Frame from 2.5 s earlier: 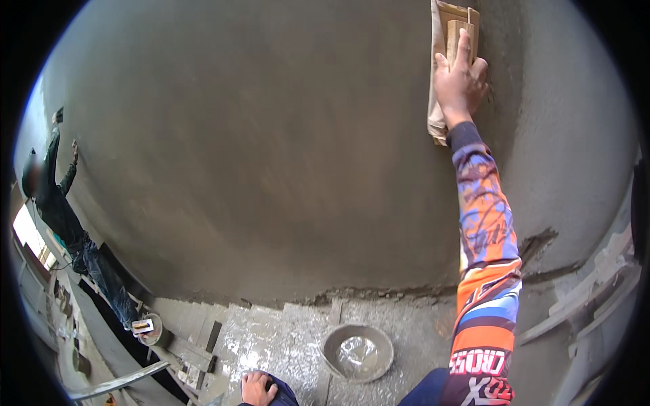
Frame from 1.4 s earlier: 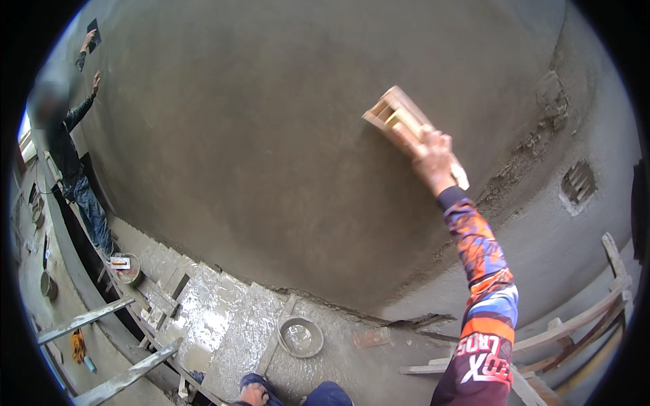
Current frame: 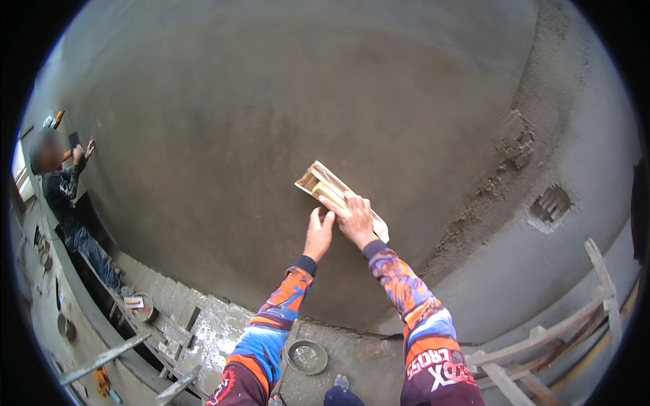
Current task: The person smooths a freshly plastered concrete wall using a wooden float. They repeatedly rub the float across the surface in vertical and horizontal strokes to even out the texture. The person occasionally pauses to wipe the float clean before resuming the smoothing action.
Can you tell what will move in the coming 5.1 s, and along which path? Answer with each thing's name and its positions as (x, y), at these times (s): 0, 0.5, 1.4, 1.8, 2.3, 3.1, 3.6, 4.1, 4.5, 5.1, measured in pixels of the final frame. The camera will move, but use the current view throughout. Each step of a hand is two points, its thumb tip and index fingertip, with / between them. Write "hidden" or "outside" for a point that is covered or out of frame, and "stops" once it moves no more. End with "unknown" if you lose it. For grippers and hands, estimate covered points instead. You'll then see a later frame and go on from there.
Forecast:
paper-wrapped wooden float: (341, 201) (362, 220) (292, 199) (299, 193) (299, 204) (272, 176) (265, 213) (281, 226) (269, 223) (305, 250)
left hand: (329, 213)/(318, 209) (364, 223)/(345, 217) (297, 187)/(280, 191) (305, 185)/(289, 186) (301, 189)/(285, 193) (273, 170)/(256, 171) (267, 197)/(254, 202) (279, 209)/(263, 211) (271, 210)/(251, 215) (296, 244)/(282, 249)
right hand: (341, 211)/(323, 198) (370, 255)/(367, 237) (371, 334)/(368, 325) (371, 340)/(367, 331) (373, 344)/(370, 337) (371, 334)/(369, 330) (368, 343)/(366, 339) (370, 352)/(367, 349) (374, 356)/(370, 352) (370, 347)/(368, 343)

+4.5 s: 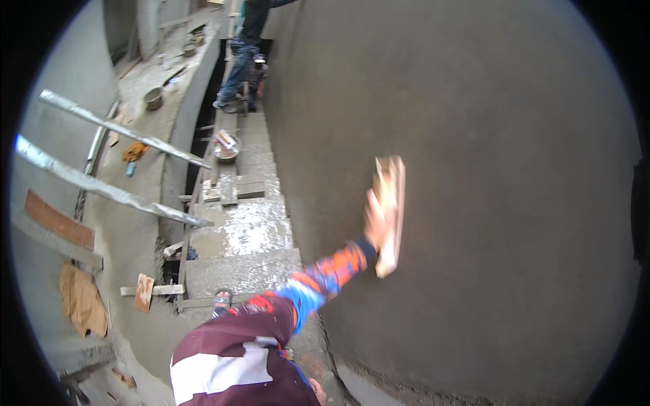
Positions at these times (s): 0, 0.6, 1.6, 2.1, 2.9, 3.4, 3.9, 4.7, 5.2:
paper-wrapped wooden float: (388, 213) (385, 266) (430, 351) (453, 355) (590, 348) (596, 364) (455, 403) outside outside
left hand: (403, 206)/(383, 189) (385, 254)/(371, 243) (422, 330)/(423, 333) (373, 333)/(364, 344) (255, 298)/(250, 298) (263, 295)/(259, 295) (447, 316)/(476, 297) (620, 230)/(632, 175) (606, 241)/(624, 195)
right hand: (306, 384)/(309, 378) (313, 378)/(317, 373) (419, 352)/(416, 353) (437, 352)/(443, 364) unknown

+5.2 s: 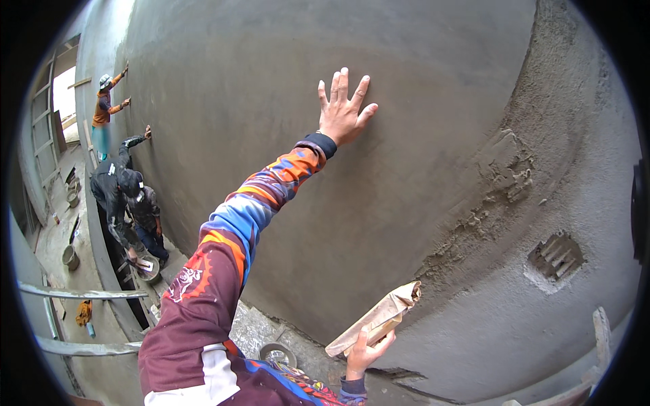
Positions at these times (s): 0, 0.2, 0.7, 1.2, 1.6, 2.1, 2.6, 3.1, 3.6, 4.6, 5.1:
paper-wrapped wooden float: (375, 321) (373, 325) (400, 271) (440, 196) (462, 151) (487, 103) (490, 55) (489, 66) (490, 66) (494, 67) (448, 91)
left hand: (376, 108)/(365, 77) (363, 123)/(353, 94) (242, 335)/(239, 329) (220, 380)/(219, 383) (225, 362)/(223, 365) (231, 345)/(230, 348) (241, 352)/(240, 355) (244, 354)/(243, 357) (243, 367)/(243, 371) (267, 369)/(264, 371) (271, 371)/(268, 373)
right hand: (364, 331)/(388, 324) (364, 334)/(387, 328) (396, 285)/(422, 283) (430, 201)/(457, 201) (451, 148)/(484, 148) (475, 94)/(506, 93) (486, 51)/(505, 40) (481, 54)/(498, 39) (481, 61)/(504, 48) (480, 61)/(502, 52) (449, 79)/(468, 65)

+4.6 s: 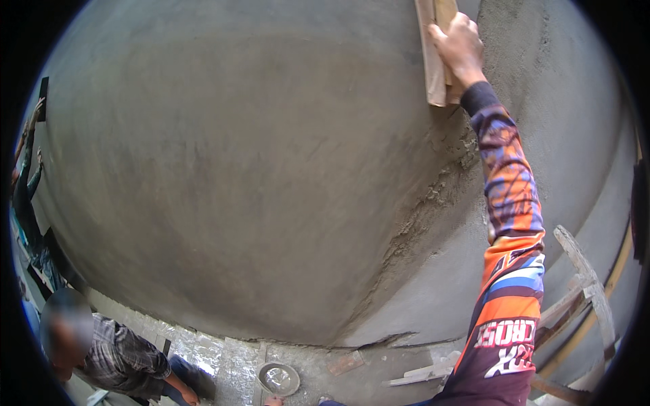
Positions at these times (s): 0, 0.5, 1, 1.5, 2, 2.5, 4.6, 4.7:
paper-wrapped wooden float: (441, 39) (387, 69) (429, 79) (437, 49) (384, 78) (389, 144) (319, 119) (292, 181)
left hand: (283, 396)/(282, 399) (287, 395)/(286, 398) (281, 401)/(278, 402) (264, 394)/(264, 397) (268, 379)/(267, 384) (274, 374)/(275, 375) (253, 405)/outside (254, 403)/(256, 404)
right hand: (426, 32)/(450, 23) (389, 55)/(412, 38) (414, 67)/(440, 57) (426, 37)/(454, 34) (384, 69)/(418, 64) (380, 134)/(408, 132) (315, 142)/(339, 117) (299, 196)/(306, 167)

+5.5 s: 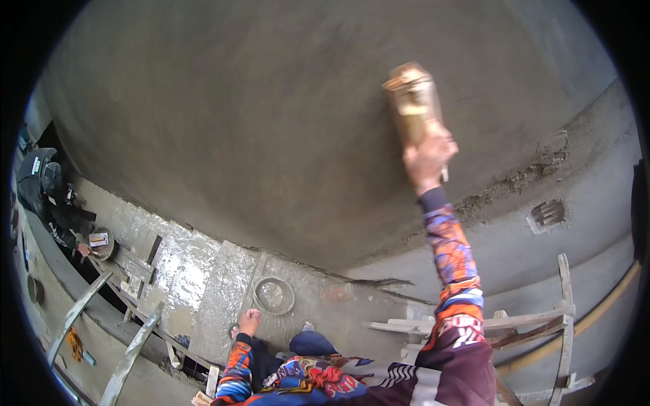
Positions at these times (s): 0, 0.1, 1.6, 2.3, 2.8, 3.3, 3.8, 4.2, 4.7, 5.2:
paper-wrapped wooden float: (417, 119) (439, 118) (448, 170) (415, 206) (425, 193) (435, 161) (400, 164) (372, 146) (350, 146) (375, 170)
left hand: (258, 312)/(259, 314) (258, 314)/(259, 316) (219, 310)/(219, 310) (211, 327)/(212, 325) (202, 325)/(202, 323) (200, 325)/(200, 323) (201, 330)/(202, 330) (221, 333)/(218, 333) (235, 315)/(232, 317) (328, 229)/(324, 231)
right hand: (400, 145)/(414, 119) (424, 134)/(444, 113) (435, 168)/(439, 183) (404, 196)/(409, 208) (411, 191)/(415, 201) (419, 168)/(430, 181) (385, 170)/(408, 177) (369, 165)/(395, 145) (351, 150)/(349, 135) (373, 181)/(376, 156)

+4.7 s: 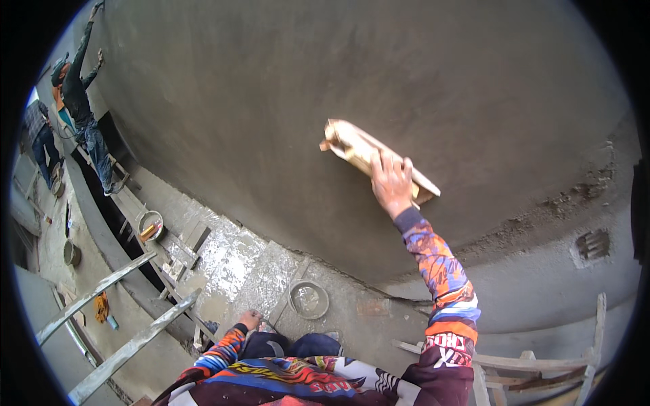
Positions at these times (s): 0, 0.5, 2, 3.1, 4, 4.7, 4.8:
paper-wrapped wooden float: (380, 161) (411, 188) (425, 189) (405, 100) (367, 137) (413, 81) (378, 111)
left hand: (260, 315)/(258, 317) (356, 245)/(354, 247) (433, 197)/(411, 183) (415, 120)/(394, 101) (377, 129)/(358, 119) (420, 104)/(404, 79) (395, 109)/(366, 94)
right hand: (381, 166)/(378, 149) (410, 199)/(411, 173) (375, 308)/(375, 300) (362, 308)/(360, 300) (357, 318)/(355, 312) (358, 308)/(355, 301) (358, 310)/(356, 304)

